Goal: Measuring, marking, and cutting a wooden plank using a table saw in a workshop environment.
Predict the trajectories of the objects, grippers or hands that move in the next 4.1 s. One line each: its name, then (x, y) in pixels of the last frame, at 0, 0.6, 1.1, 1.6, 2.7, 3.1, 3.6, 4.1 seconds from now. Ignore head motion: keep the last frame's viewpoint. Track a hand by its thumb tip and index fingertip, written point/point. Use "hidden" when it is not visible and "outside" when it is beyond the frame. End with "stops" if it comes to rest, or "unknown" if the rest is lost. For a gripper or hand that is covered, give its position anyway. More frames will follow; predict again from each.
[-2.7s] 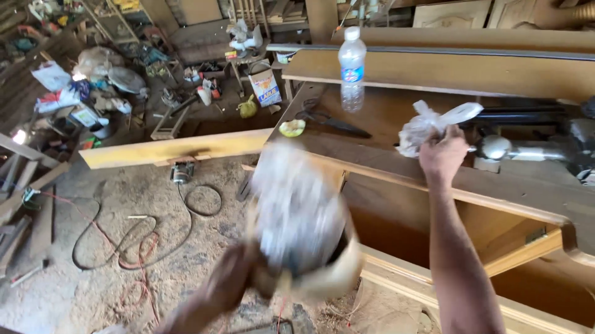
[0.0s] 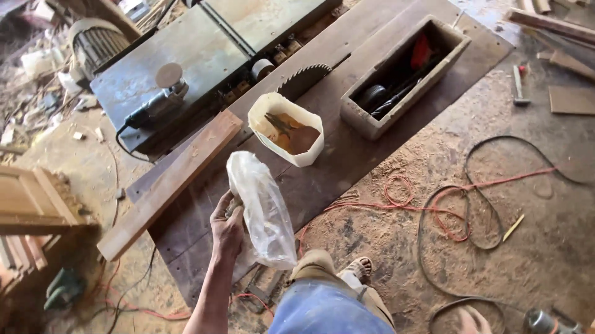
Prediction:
large clear plastic bag: (262, 210) (347, 139) (419, 65) (419, 77) stops
white cut-open plastic container: (286, 130) (286, 130) (286, 130) (295, 128) (367, 110) stops
long wooden toolbox: (405, 76) (405, 76) (405, 76) (414, 76) (453, 34) stops
round brush wheel with shank: (456, 25) (456, 25) (456, 25) (456, 25) (452, 35) (474, 19) (458, 79) (472, 44)
left hand: (242, 207)/(240, 188) (325, 127)/(326, 116) (403, 74)/(415, 54) (292, 137)/(269, 137) (350, 136)/(337, 132) (451, 87)/(430, 76) (491, 49)/(450, 51) (398, 125)/(377, 122)
right hand: (457, 314)/(463, 302) (417, 199)/(411, 191) (419, 132)/(413, 126) (433, 84)/(438, 94) (465, 18)/(464, 25) outside (460, 59)/(456, 68) (475, 36)/(471, 38)

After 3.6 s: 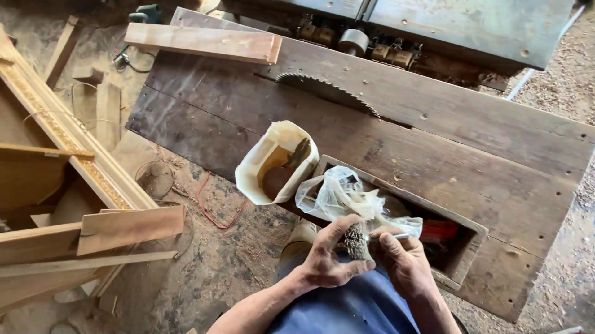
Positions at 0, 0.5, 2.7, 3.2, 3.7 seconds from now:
large clear plastic bag: (351, 200) (351, 200) hidden hidden (225, 255)
white cut-open plastic container: (277, 163) (277, 163) (267, 211) (220, 299) (226, 288)
long wooden toolbox: (404, 221) (404, 221) hidden hidden (213, 254)
round brush wheel with shank: (358, 241) (445, 248) hidden hidden hidden
left hand: (372, 263)/(362, 219) (262, 197)/(258, 176) (242, 229)/(252, 227) (214, 323)/(219, 322) (225, 307)/(229, 306)
right hand: (386, 237)/(376, 236) (450, 248)/(452, 244) unknown

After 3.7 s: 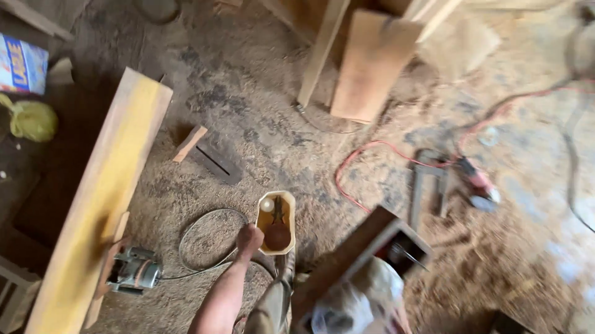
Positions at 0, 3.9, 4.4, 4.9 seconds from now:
left hand: (255, 232)/(255, 232) outside outside outside

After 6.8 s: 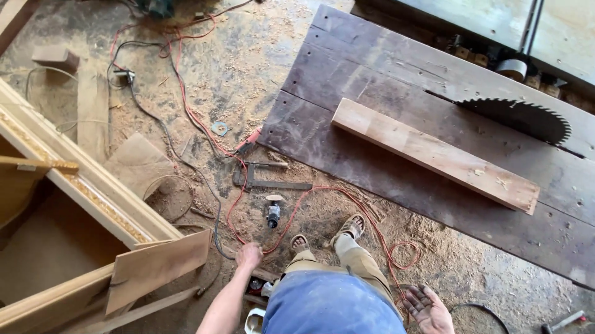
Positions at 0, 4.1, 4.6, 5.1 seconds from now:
right hand: (426, 288)/(419, 284) outside outside outside

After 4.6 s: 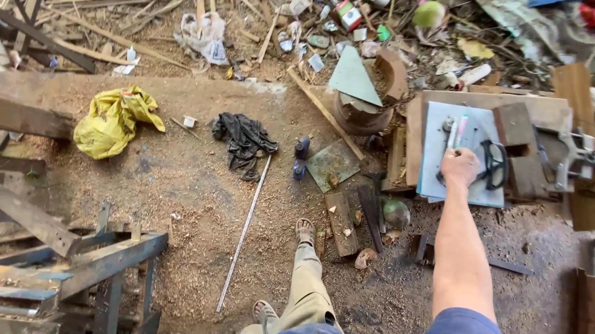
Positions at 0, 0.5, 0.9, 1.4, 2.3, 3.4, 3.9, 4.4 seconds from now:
white pen with red end: (452, 135) (345, 185) outside outside outside outside outside outside
right hand: (451, 151)/(451, 153) (356, 202)/(354, 200) outside outside outside outside outside outside

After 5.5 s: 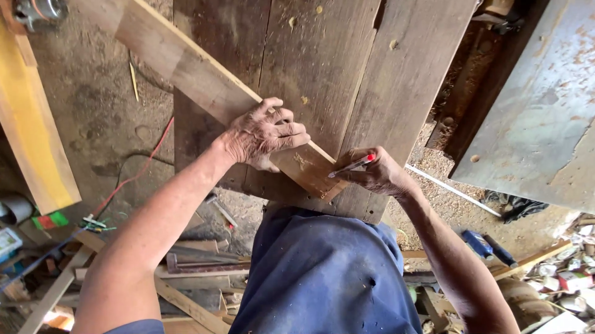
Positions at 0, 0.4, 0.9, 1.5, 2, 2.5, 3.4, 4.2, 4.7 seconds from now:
short wooden plank: (209, 85) (215, 92) (219, 89) (248, 55) (255, 93) (256, 106) (256, 107) (263, 90) (331, 182)
white pen with red end: (353, 166) (352, 170) (352, 166) (428, 218) (283, 201) (285, 203) (284, 202) (364, 269) (411, 254)
left hand: (276, 167)/(306, 138) (278, 165)/(306, 137) (277, 167)/(308, 137) outside (282, 44)/outside (277, 46)/(259, 32) (277, 46)/(264, 49) (269, 145)/(302, 139) (362, 204)/(397, 179)
right hand: (335, 179)/(332, 172) (335, 184)/(332, 178) (336, 178)/(334, 173) (410, 209)/(414, 199) (263, 197)/(263, 193) (269, 200)/(271, 194) (268, 200)/(268, 191) (352, 254)/(361, 252) (414, 243)/(416, 244)

